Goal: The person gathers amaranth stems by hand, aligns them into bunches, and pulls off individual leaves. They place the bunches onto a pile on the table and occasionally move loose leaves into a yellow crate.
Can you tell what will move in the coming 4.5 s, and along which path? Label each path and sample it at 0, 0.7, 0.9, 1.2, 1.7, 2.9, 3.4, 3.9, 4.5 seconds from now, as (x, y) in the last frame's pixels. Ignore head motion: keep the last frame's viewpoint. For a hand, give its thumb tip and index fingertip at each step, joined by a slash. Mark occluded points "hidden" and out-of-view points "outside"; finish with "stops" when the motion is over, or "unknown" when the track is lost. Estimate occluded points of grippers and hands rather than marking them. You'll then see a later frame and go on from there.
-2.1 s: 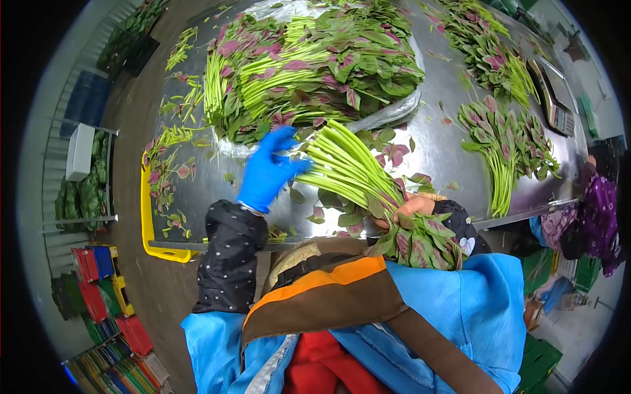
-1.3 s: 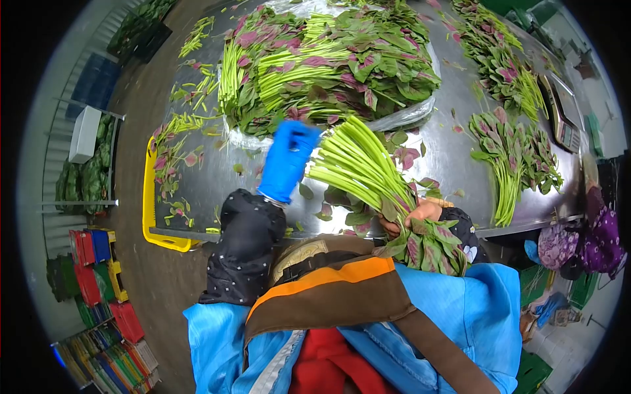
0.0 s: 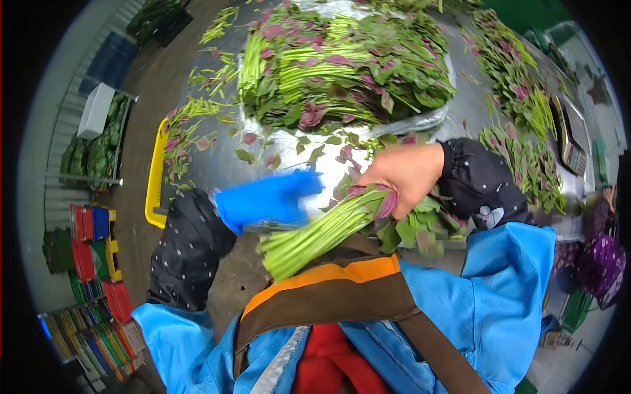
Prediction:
bunch of amaranth with long stems: (355, 217) (280, 176) (271, 160) (277, 170) (277, 134) (270, 164) (265, 149) (271, 148) (275, 152)
left hand: (314, 217)/(331, 172) (313, 221)/(309, 202) (300, 218)/(301, 201) (298, 215)/(303, 205) (200, 203)/(210, 196) (312, 218)/(310, 199) (313, 209)/(307, 188) (316, 209)/(311, 192) (317, 208)/(311, 197)
right hand: (395, 218)/(358, 204) (296, 207)/(293, 201) (299, 195)/(292, 203) (303, 195)/(304, 198) (394, 87)/(396, 100) (306, 185)/(305, 186) (327, 170)/(325, 136) (324, 205)/(321, 200) (316, 241)/(315, 237)

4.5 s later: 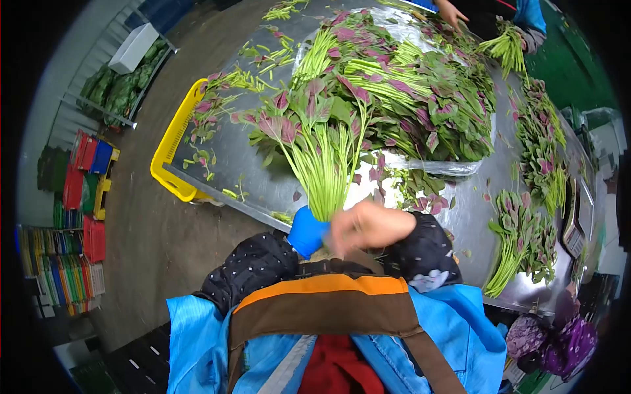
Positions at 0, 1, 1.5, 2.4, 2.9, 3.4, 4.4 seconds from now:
bunch of amaranth with long stems: (318, 153) (329, 166) (329, 162) (330, 150) (326, 144) (335, 161) (338, 166)
left hand: (342, 220)/(338, 207) (342, 233)/(349, 213) (333, 226)/(336, 212) (334, 199)/(329, 204) (263, 192)/(264, 187) (336, 230)/(342, 215) (318, 228)/(332, 221)
right hand: (341, 253)/(341, 248) (340, 209)/(336, 205) (344, 207)/(338, 204) (343, 205)/(340, 203) (363, 195)/(358, 194) (344, 206)/(338, 205) (348, 229)/(356, 219)

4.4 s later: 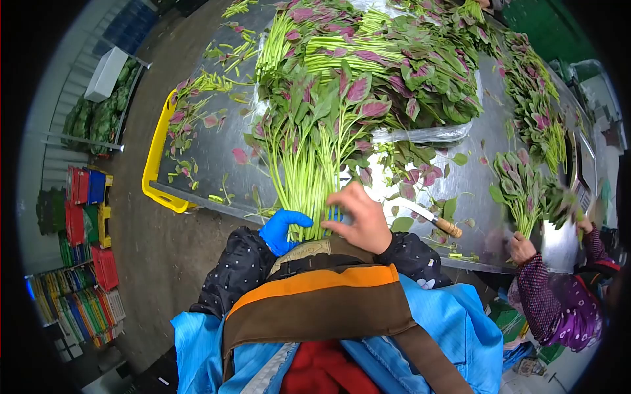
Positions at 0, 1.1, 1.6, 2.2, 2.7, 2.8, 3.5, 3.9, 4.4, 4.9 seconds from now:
bunch of amaranth with long stems: (311, 153) (310, 149) (309, 151) (311, 153) (318, 151) (314, 146) (312, 130) (330, 154) (335, 155) (333, 150)
left hand: (303, 221)/(317, 211) (321, 217)/(323, 203) (324, 220)/(324, 203) (325, 219)/(325, 203) (312, 210)/(314, 201) (311, 194)/(310, 185) (264, 193)/(263, 182) (330, 220)/(331, 203) (340, 228)/(344, 207) (339, 230)/(343, 212)
right hand: (330, 218)/(337, 207) (350, 182)/(346, 192) (349, 174)/(353, 172) (394, 173)/(408, 157) (329, 200)/(329, 203) (330, 199)/(329, 202) (349, 188)/(350, 191) (327, 198)/(323, 200) (353, 190)/(340, 184) (355, 178)/(344, 172)

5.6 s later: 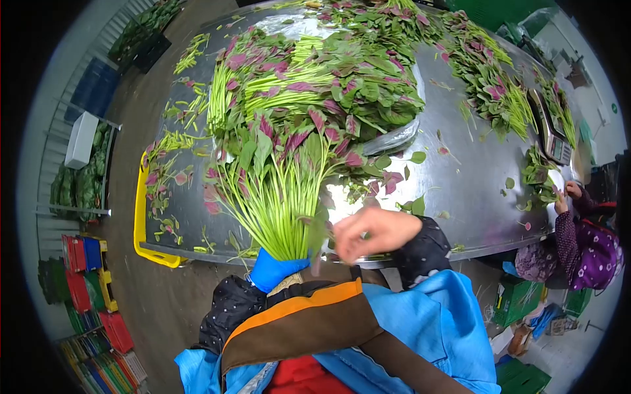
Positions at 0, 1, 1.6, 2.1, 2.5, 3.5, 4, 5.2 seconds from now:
bunch of amaranth with long stems: (279, 189) (281, 188) (305, 169) (502, 161) (482, 185) (444, 193) stops
bunch of amaranth with green and purple leaves: hidden hidden hidden hidden hidden (280, 78) (299, 74) (308, 37)
left hand: (308, 261)/(308, 238) (309, 258)/(309, 237) (335, 266)/(337, 251) (301, 251)/(306, 244) (290, 243)/(295, 237) (207, 233)/(205, 226) (207, 234)/(206, 227) (223, 173)/(225, 158)
right hand: (354, 265)/(346, 260) (358, 235)/(352, 215) (309, 255)/(302, 243) (487, 206)/(483, 201) (478, 221)/(476, 216) (269, 96)/(261, 69) (300, 104)/(278, 64) (285, 58)/(275, 41)

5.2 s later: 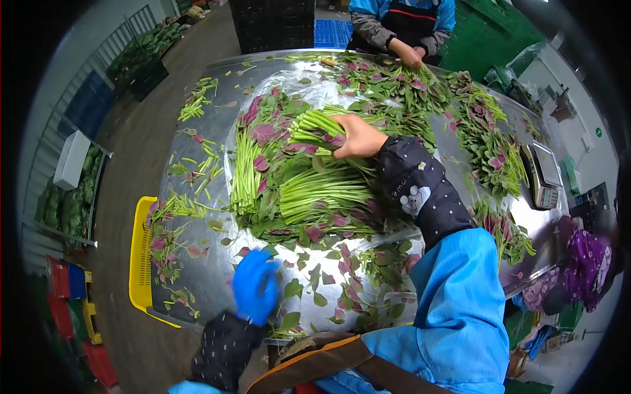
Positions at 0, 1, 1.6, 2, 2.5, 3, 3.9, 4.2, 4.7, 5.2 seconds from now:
bunch of amaranth with green and purple leaves: (360, 133) (431, 206) (270, 306) (307, 347) (300, 364) (346, 283) (375, 329) (385, 326) (389, 323) (380, 327)
left hand: (272, 278)/(275, 264) (320, 223)/(301, 190) (298, 346)/(304, 338) (233, 351)/(230, 350) (237, 332)/(236, 329) (192, 304)/(169, 283) (268, 311)/(269, 294) (322, 332)/(293, 291) (344, 337)/(311, 322) (338, 324)/(318, 310)
right hand: (334, 153)/(321, 128) (406, 255)/(402, 251) (321, 321)/(296, 317) outside/(225, 390) (312, 374)/(278, 313) (348, 297)/(337, 273) (393, 352)/(362, 345) (396, 353)/(373, 343) (391, 343)/(370, 335) (388, 344)/(361, 328)

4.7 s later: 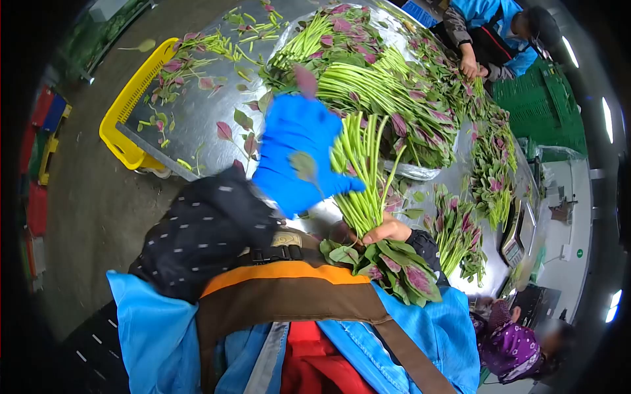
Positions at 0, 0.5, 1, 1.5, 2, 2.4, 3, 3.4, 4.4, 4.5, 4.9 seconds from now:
bunch of amaranth with green and purple leaves: (373, 219) (365, 216) (356, 218) (353, 220) (350, 227) (352, 224) (346, 221) (343, 230) (343, 225) stops
left hand: (350, 177)/(339, 131) (331, 185)/(321, 159) (273, 96)/(263, 86) (317, 181)/(316, 168) (345, 176)/(351, 147) (341, 119)/(341, 115) (346, 114)/(354, 98) (425, 136)/(444, 94) (322, 189)/(310, 164) (319, 192)/(312, 159) (321, 156)/(320, 148)
right hand: (367, 241)/(346, 225) (359, 245)/(337, 216) (356, 244)/(340, 225) (348, 248)/(326, 219) (349, 246)/(337, 229) (352, 249)/(342, 235) (348, 247)/(338, 240) (343, 249)/(328, 229) (341, 243)/(333, 235) (347, 247)/(333, 236) (347, 246)/(331, 226)

